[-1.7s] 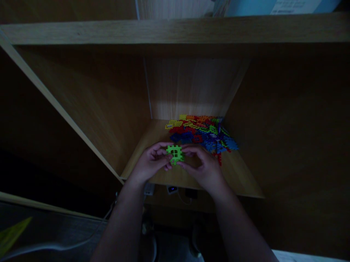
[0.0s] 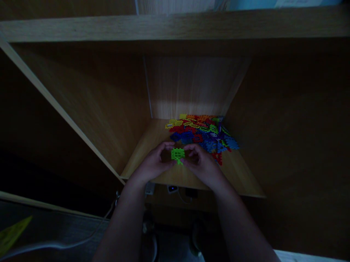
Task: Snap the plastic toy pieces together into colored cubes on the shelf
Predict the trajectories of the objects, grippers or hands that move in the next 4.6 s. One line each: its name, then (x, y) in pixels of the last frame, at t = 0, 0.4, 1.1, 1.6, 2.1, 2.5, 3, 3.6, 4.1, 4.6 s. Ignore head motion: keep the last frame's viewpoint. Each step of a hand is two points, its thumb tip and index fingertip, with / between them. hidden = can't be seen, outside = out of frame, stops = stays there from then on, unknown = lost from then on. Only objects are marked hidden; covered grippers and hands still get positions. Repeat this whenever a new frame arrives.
right hand: (183, 160)/(184, 150) (190, 152)/(191, 147) (186, 163)/(188, 148) (181, 163)/(184, 145) (181, 163)/(184, 145) (182, 163)/(185, 145) (182, 163)/(185, 145) (203, 148)/(203, 141) (217, 149)/(218, 146) (215, 149)/(217, 146)

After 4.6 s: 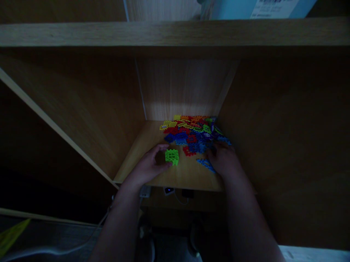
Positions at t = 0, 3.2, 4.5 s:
green square window piece: hidden (193, 144) (169, 155)
left hand: (172, 164)/(170, 147) (175, 184)/(180, 181) (170, 155)/(160, 154)
right hand: (208, 149)/(210, 147) (197, 154)/(206, 146) (172, 166)/(172, 156)

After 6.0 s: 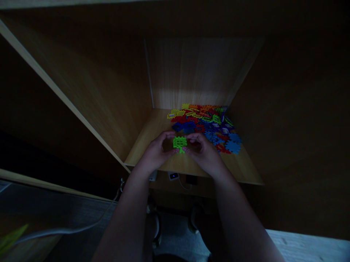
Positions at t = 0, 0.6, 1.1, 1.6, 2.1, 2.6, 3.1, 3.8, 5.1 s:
green square window piece: (206, 119) (206, 119) (207, 120) (207, 120) (213, 115) (209, 126) (184, 136) (179, 139) (180, 141)
left hand: (179, 150)/(176, 134) (180, 150)/(176, 134) (179, 148)/(175, 134) (178, 147)/(174, 134) (174, 142)/(171, 133) (171, 136)/(171, 135) (182, 141)/(176, 127) (183, 138)/(175, 133) (179, 150)/(175, 132)
right hand: (184, 148)/(187, 139) (188, 143)/(188, 137) (207, 126)/(203, 122) (211, 122)/(206, 119) (218, 118)/(214, 114) (213, 140)/(208, 134) (191, 148)/(187, 142) (185, 148)/(186, 140) (185, 147)/(189, 137)

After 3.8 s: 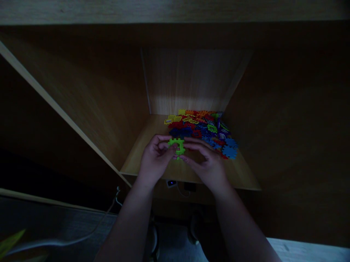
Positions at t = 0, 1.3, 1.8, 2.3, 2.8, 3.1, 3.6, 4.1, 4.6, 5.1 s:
green square window piece: (212, 127) (212, 127) (212, 127) (212, 127) (210, 124) (209, 123) (175, 147) stops
left hand: (180, 145)/(172, 140) (176, 156)/(172, 139) (176, 156)/(173, 139) (177, 156)/(173, 140) (175, 155)/(172, 139) (171, 146)/(168, 139) (175, 146)/(172, 142) (174, 145)/(171, 138) (179, 158)/(173, 139) (177, 156)/(173, 139)
right hand: (182, 156)/(183, 147) (182, 153)/(187, 143) (182, 153)/(186, 143) (200, 142)/(200, 136) (203, 136)/(201, 136) (209, 132)/(204, 128) (181, 163)/(175, 162) (185, 156)/(192, 157) (183, 151)/(189, 146) (182, 152)/(187, 144)

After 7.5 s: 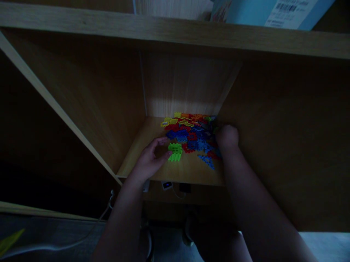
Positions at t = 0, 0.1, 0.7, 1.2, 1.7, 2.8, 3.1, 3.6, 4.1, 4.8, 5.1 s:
green square window piece: hidden hidden (189, 142) (180, 150) (172, 149) (177, 145) stops
left hand: (171, 151)/(169, 141) (171, 151)/(169, 141) (166, 144)/(165, 139) (177, 150)/(176, 143) (167, 143)/(166, 142) (174, 155)/(166, 139) (177, 158)/(171, 140) (175, 156)/(171, 141) (175, 156)/(171, 140) (172, 150)/(168, 139) (170, 149)/(167, 139)

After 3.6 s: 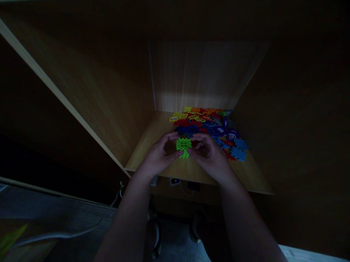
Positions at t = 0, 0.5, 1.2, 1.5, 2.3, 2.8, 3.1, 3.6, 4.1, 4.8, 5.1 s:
green square window piece: hidden hidden hidden hidden (204, 143) (205, 142) (206, 141) (199, 136) (185, 141) stops
left hand: (183, 152)/(179, 136) (183, 153)/(179, 135) (180, 146)/(177, 134) (178, 145)/(175, 134) (177, 144)/(175, 135) (178, 144)/(175, 136) (178, 144)/(175, 136) (182, 149)/(178, 136) (184, 152)/(179, 135) stops
right hand: (189, 151)/(193, 138) (189, 151)/(193, 138) (215, 122)/(217, 121) (216, 115)/(218, 117) (207, 147)/(205, 144) (207, 146)/(208, 140) (210, 146)/(214, 141) (203, 145)/(212, 135) (190, 150)/(198, 136) (189, 150)/(196, 136) (189, 151)/(194, 136)

